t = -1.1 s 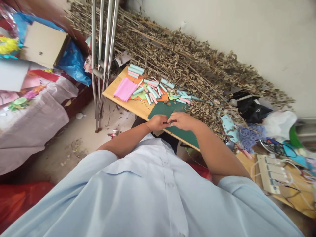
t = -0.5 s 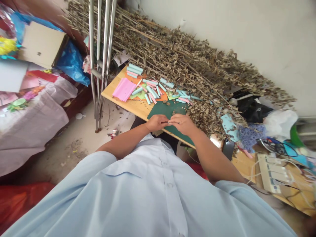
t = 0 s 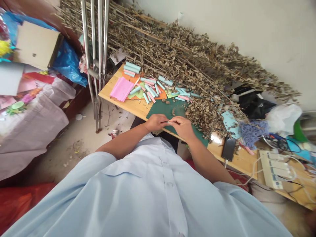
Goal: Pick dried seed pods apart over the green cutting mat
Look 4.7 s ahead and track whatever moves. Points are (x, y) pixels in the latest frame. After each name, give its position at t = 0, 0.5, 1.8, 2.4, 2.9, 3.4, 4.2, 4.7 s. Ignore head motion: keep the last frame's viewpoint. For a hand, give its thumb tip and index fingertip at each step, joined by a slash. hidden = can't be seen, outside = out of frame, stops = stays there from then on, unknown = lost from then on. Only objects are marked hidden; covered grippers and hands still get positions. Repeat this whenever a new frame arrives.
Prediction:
right hand: (170, 122)/(168, 123) (169, 124)/(170, 124) (170, 122)/(169, 122) (169, 127)/(167, 120) (170, 123)/(173, 115) (171, 123)/(169, 115) (173, 122)/(171, 118) (173, 125)/(173, 121)

